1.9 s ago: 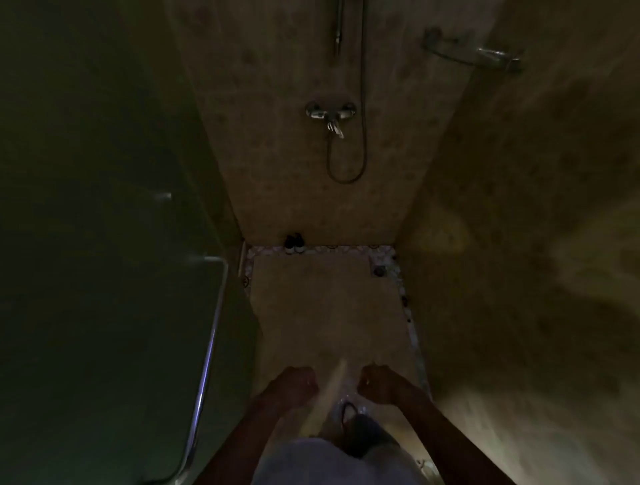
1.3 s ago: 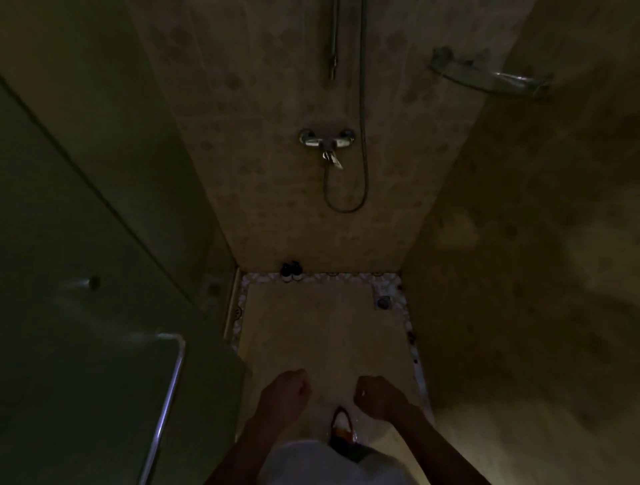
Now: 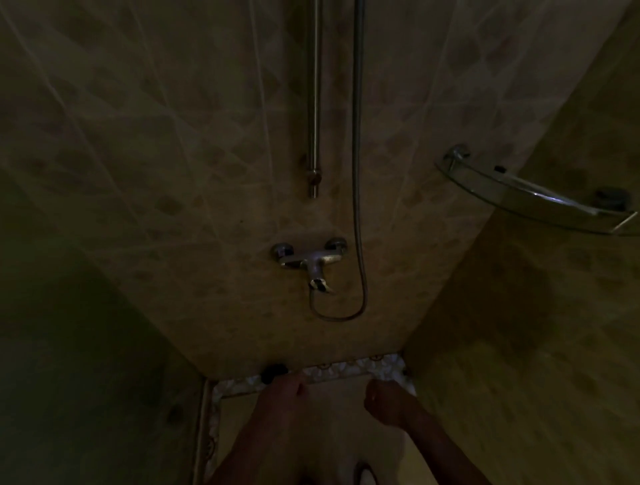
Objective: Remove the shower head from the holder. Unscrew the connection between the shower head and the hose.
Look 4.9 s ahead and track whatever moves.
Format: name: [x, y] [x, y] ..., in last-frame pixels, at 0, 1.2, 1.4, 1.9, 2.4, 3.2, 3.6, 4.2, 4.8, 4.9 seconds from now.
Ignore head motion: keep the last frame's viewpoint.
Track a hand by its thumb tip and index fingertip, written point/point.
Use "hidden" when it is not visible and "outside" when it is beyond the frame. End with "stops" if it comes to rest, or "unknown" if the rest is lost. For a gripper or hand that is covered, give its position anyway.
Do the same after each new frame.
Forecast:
chrome handheld shower head: hidden outside outside outside outside outside outside [392, 119] [386, 175] [388, 177]
flexible metal shower hose: [357, 205] [357, 205] [357, 205] [357, 205] [369, 20] [416, 24] [418, 141] [397, 279] [388, 331] [392, 335]
left hand: [303, 388]/[306, 391] [322, 159]/[329, 160] [324, 100]/[329, 106] [322, 35]/[312, 32] [317, 45]/[309, 39] [317, 49]/[307, 50] [322, 66]/[318, 48] [370, 153]/[384, 157] [378, 194]/[388, 209] [378, 195]/[391, 208]
right hand: [367, 402]/[369, 402] [427, 94]/[421, 114] outside/[435, 26] outside outside outside outside [384, 183]/[368, 198] [379, 274]/[361, 268] [381, 284]/[367, 287]

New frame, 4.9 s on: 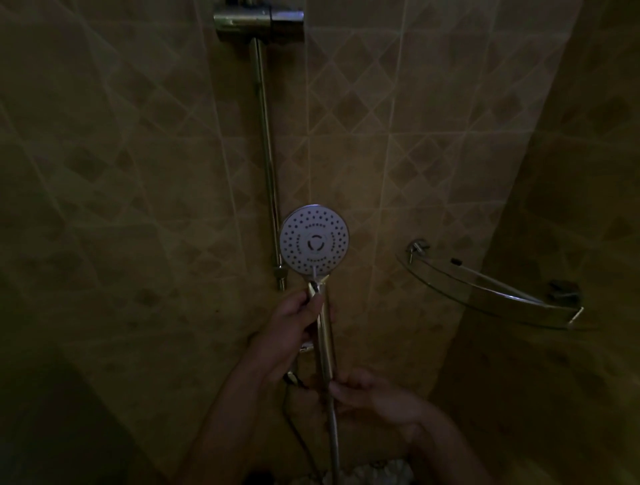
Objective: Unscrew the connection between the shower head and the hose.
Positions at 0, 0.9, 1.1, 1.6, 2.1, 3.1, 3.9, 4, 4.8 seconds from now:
chrome handheld shower head: [317, 286] [292, 293] [292, 292] [289, 302] [287, 295] [296, 285] [304, 277] stops
flexible metal shower hose: [334, 450] [356, 462] [361, 474] [336, 483] outside [339, 476] [339, 471] [340, 470] [344, 469]
left hand: [322, 296]/[334, 309] [319, 325]/[318, 311] [317, 324]/[318, 314] [313, 335]/[312, 321] [312, 328]/[311, 314] [315, 321]/[316, 307] [325, 311]/[321, 295] [327, 312]/[324, 296] [326, 314]/[324, 302]
right hand: [326, 389]/[312, 391] [332, 375]/[324, 388] [336, 384]/[311, 388] [320, 387]/[311, 401] [318, 390]/[320, 397] [322, 377]/[308, 383] [327, 367]/[318, 369] [332, 368]/[315, 374] [326, 372]/[328, 377]

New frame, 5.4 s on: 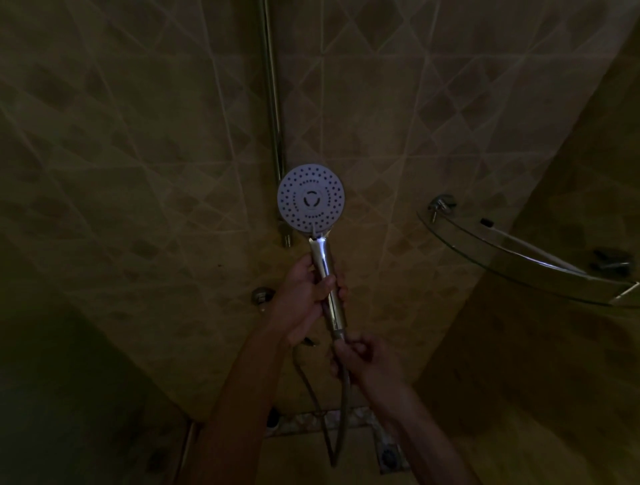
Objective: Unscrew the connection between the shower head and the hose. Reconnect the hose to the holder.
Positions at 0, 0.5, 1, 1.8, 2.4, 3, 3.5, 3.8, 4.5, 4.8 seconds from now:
chrome handheld shower head: [318, 241] [317, 249] [315, 244] [313, 243] [311, 244] [311, 245] [289, 244] [286, 250] [270, 221] [257, 191]
flexible metal shower hose: [343, 425] [340, 431] [354, 433] [357, 435] [362, 432] [357, 431] [362, 418] [377, 377] [394, 225] [389, 151]
left hand: [339, 282]/[337, 266] [336, 287]/[336, 274] [340, 279]/[339, 263] [338, 277]/[337, 260] [334, 279]/[332, 259] [337, 279]/[334, 259] [317, 274]/[315, 261] [312, 282]/[311, 268] [299, 254]/[293, 228] [316, 210]/[300, 208]
right hand: [334, 341]/[332, 349] [333, 350]/[324, 357] [337, 345]/[350, 343] [341, 343]/[342, 340] [340, 351]/[343, 348] [340, 346]/[342, 346] [370, 337]/[370, 330] [393, 272]/[385, 266] outside outside

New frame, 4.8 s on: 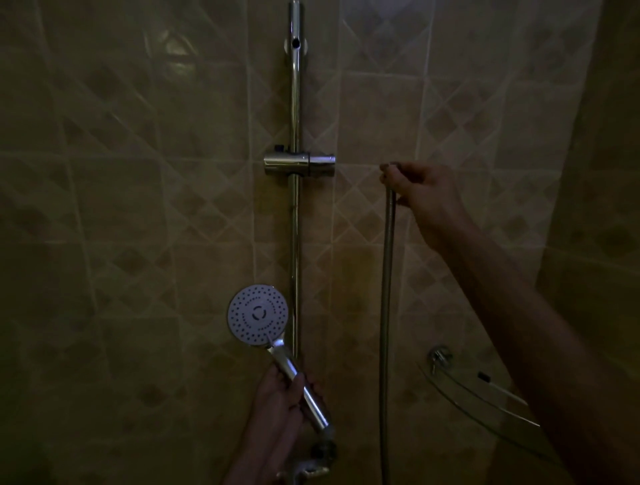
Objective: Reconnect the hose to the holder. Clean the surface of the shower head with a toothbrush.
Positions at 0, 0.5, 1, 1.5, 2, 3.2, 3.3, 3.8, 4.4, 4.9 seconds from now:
chrome handheld shower head: [277, 351] [266, 335] [263, 336] [262, 339] [263, 351] [336, 437] [351, 449] [369, 475] outside outside
flexible metal shower hose: [384, 345] [349, 318] [338, 315] [332, 324] [343, 325] stops
white toothbrush with dark bristles: [510, 395] [510, 395] [510, 395] [510, 395] [510, 395] [510, 395] [510, 395] [510, 395] [534, 404] [525, 385]
left hand: [326, 371]/[312, 367] [295, 369]/[290, 347] [309, 361]/[302, 359] [286, 370]/[281, 352] [291, 383]/[286, 362] [348, 484]/[351, 473] outside unknown
right hand: [389, 168]/[381, 163] [338, 130]/[340, 132] [322, 145]/[322, 143] [324, 152]/[324, 151] [329, 159]/[324, 150] [480, 423]/[476, 452] [500, 430]/[495, 459] [562, 392]/[556, 412] [543, 412]/[537, 408] [539, 374]/[539, 377]

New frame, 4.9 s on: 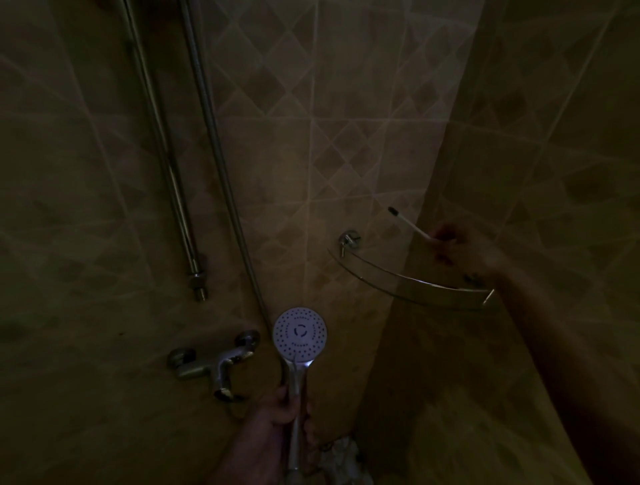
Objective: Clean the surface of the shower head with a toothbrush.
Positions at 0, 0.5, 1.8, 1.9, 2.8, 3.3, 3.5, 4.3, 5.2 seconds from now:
chrome handheld shower head: [298, 372] [282, 401] [273, 474] [272, 473] [267, 469] [272, 469] [269, 475] [273, 464] [272, 468]
white toothbrush with dark bristles: [425, 235] [338, 351] [310, 414] [299, 426] [288, 412] [301, 404] [287, 449] [300, 422] [311, 400]
left hand: [316, 424]/[317, 402] [282, 426]/[293, 425] [271, 477]/outside [268, 479]/outside [266, 474]/outside [268, 475]/outside [266, 474]/outside [272, 461]/outside [268, 474]/outside
right hand: [431, 240]/[430, 243] [352, 352]/[346, 362] [315, 408]/[329, 430] [305, 424]/[320, 439] [292, 405]/[318, 432] [303, 396]/[324, 418] [292, 441]/[319, 468] [304, 418]/[326, 440] [314, 395]/[328, 413]

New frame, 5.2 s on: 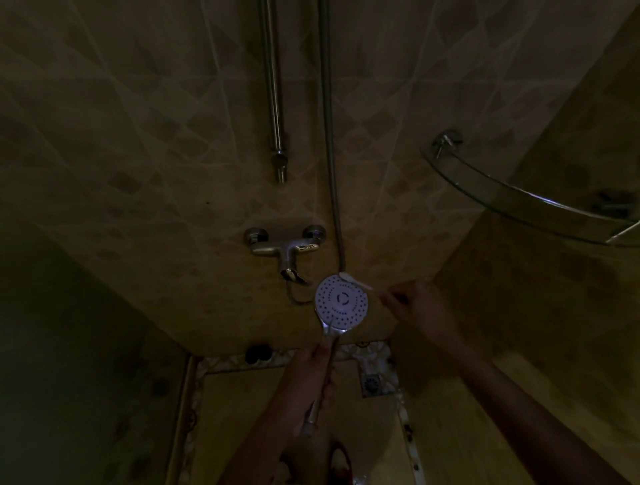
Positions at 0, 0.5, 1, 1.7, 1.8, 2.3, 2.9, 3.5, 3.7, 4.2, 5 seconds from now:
chrome handheld shower head: [332, 336] [327, 336] [325, 330] [322, 332] [323, 332] [323, 337] [322, 342] [325, 345] [320, 345] [324, 341] [328, 334]
white toothbrush with dark bristles: [376, 292] [372, 306] [375, 301] [376, 319] [382, 310] [379, 302] [354, 322] [368, 297] [347, 334] [362, 319] [374, 342]
left hand: [328, 340]/[335, 365] [327, 337]/[333, 364] [320, 338]/[329, 361] [320, 339]/[330, 360] [320, 341]/[330, 358] [319, 347]/[330, 364] [318, 347]/[328, 372] [319, 348]/[329, 375] [316, 349]/[325, 371] [325, 340]/[329, 370] [323, 342]/[329, 360]
right hand: [378, 289]/[388, 309] [375, 307]/[384, 329] [378, 300]/[379, 319] [382, 323]/[383, 342] [388, 312]/[385, 326] [382, 301]/[383, 323] [357, 316]/[372, 339] [368, 292]/[375, 314] [346, 326]/[375, 350] [366, 314]/[377, 333] [380, 341]/[395, 363]

